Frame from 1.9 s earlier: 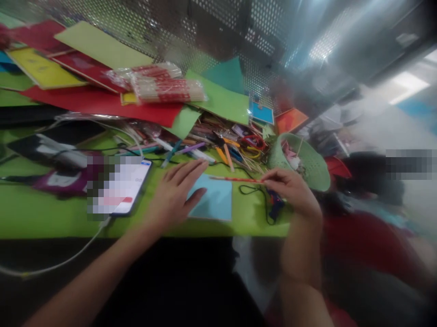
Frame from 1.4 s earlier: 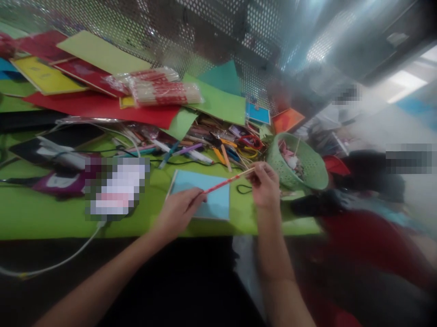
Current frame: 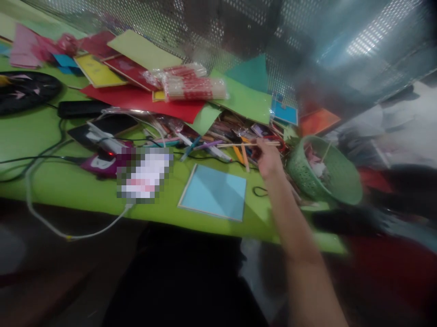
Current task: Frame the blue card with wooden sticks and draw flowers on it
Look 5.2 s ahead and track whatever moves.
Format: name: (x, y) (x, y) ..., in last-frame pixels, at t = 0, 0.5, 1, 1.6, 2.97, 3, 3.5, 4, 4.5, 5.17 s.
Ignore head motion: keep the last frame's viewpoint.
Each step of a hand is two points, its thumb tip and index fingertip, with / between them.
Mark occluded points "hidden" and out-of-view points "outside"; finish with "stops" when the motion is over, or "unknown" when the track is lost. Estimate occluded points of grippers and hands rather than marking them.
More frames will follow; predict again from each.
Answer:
thin wooden stick: (244, 144) (240, 130) (259, 142) (251, 165) (228, 170) (227, 170) (220, 172) (220, 172) (225, 173) (226, 174)
right hand: (256, 136)/(253, 142) (245, 122)/(250, 125) (260, 135)/(263, 140) (268, 155)/(258, 162) (236, 170)/(235, 169) (235, 171)/(234, 170) (232, 173)/(229, 175) (230, 173)/(227, 176) (250, 167)/(247, 163) (241, 177)/(239, 179)

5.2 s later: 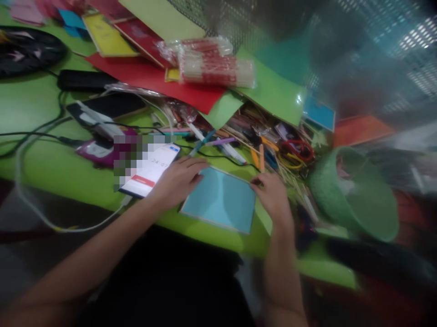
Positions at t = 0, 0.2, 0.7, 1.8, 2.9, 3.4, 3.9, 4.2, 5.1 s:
thin wooden stick: (238, 178) (237, 176) (237, 153) (227, 173) (230, 173) (231, 174) (231, 173) (235, 164) (231, 151)
left hand: (201, 174)/(210, 167) (201, 174)/(208, 167) (228, 176)/(233, 173) (198, 156)/(204, 161) (202, 161)/(204, 166) (202, 160)/(203, 165) (203, 161)/(203, 164) (209, 157)/(213, 146) (267, 150)/(266, 154)
right hand: (253, 183)/(251, 186) (255, 182)/(253, 186) (243, 181)/(247, 165) (242, 178)/(239, 179) (260, 175)/(255, 173) (261, 185)/(258, 186) (262, 185)/(260, 186) (274, 183)/(273, 184) (276, 158)/(274, 159)

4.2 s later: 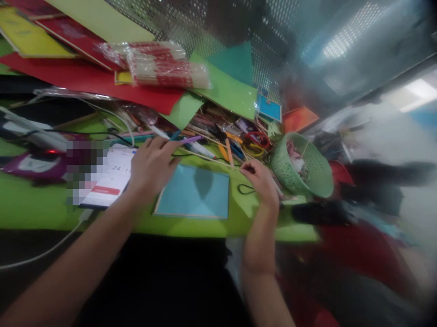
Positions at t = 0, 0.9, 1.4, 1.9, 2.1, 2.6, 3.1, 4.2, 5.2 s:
thin wooden stick: (203, 159) (197, 147) (176, 139) (178, 141) (179, 141) (189, 144) stops
orange-handled cutting pliers: (225, 142) (225, 142) (225, 142) (224, 138) (233, 139) (261, 123) (252, 124) (227, 139) (227, 141)
left hand: (177, 156)/(180, 146) (228, 141)/(228, 145) (210, 125)/(210, 130) (207, 125)/(208, 130) (210, 127)/(210, 133) (219, 131)/(218, 136) (223, 131)/(221, 137) (217, 132)/(219, 135) (216, 132)/(214, 136)
right hand: (241, 170)/(241, 171) (239, 149)/(238, 150) (244, 159)/(243, 156) (223, 151)/(222, 147) (235, 143)/(234, 142) (263, 136)/(260, 130) (243, 146)/(246, 132) (220, 152)/(224, 132) (223, 152)/(222, 144)

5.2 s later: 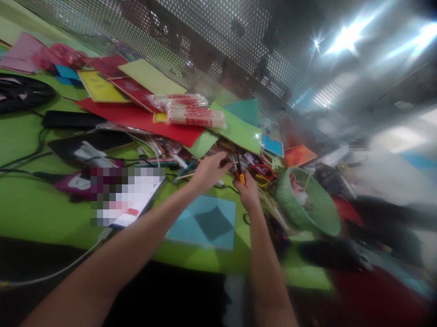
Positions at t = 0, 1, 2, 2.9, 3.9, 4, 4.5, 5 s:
thin wooden stick: (205, 171) (201, 167) (214, 179) (209, 194) (216, 189) (215, 189) (216, 191) (213, 188)
left hand: (230, 164)/(227, 167) (223, 160)/(226, 161) (225, 183)/(239, 171) (185, 184)/(189, 187) (185, 186)/(185, 190) (185, 187)/(185, 190) (190, 184)/(191, 187) (187, 212)/(188, 207)
right hand: (235, 181)/(233, 174) (238, 175)/(247, 164) (233, 185)/(231, 186) (231, 200)/(229, 204) (242, 197)/(238, 197) (241, 197)/(237, 198) (242, 196)/(239, 196) (294, 247)/(296, 243)

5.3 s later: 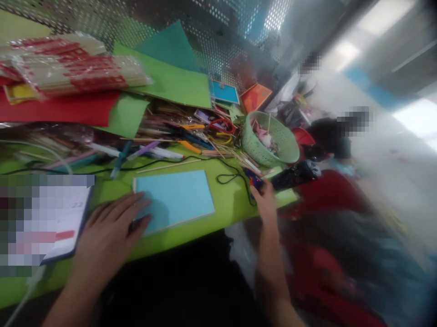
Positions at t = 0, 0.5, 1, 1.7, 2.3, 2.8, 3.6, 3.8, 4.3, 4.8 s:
blue hot glue gun: (257, 183) (282, 177) (261, 169) (174, 173) (163, 177) (165, 178) (170, 176) (167, 176) (170, 177) (172, 176)
left hand: (147, 215)/(155, 202) (149, 218)/(159, 198) (153, 220)/(158, 208) stops
right hand: (252, 189)/(262, 181) (276, 195)/(277, 188) (256, 184)/(253, 176) (171, 184)/(181, 186) (161, 188)/(179, 191) (163, 189)/(181, 191) (168, 187)/(182, 190) (167, 186)/(179, 191) (168, 186)/(180, 191) (170, 186)/(183, 189)

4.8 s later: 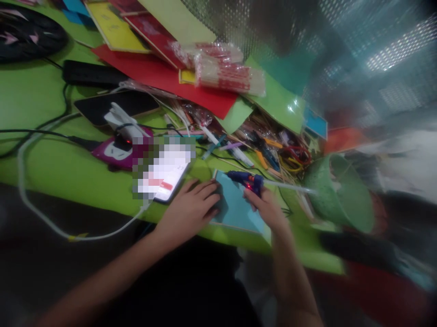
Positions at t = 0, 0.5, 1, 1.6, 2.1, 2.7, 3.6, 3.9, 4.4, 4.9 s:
blue hot glue gun: (248, 181) (247, 179) (248, 179) (250, 181) (257, 185) (258, 185) (262, 188) (257, 187) (264, 188) (260, 188)
right hand: (243, 188)/(245, 194) (241, 187)/(244, 194) (244, 188)/(246, 195) (247, 190)/(248, 195) (253, 193)/(254, 200) (253, 193)/(255, 200) (256, 195)/(258, 204) (253, 195)/(254, 201) (260, 196)/(255, 197) (256, 195)/(258, 203)

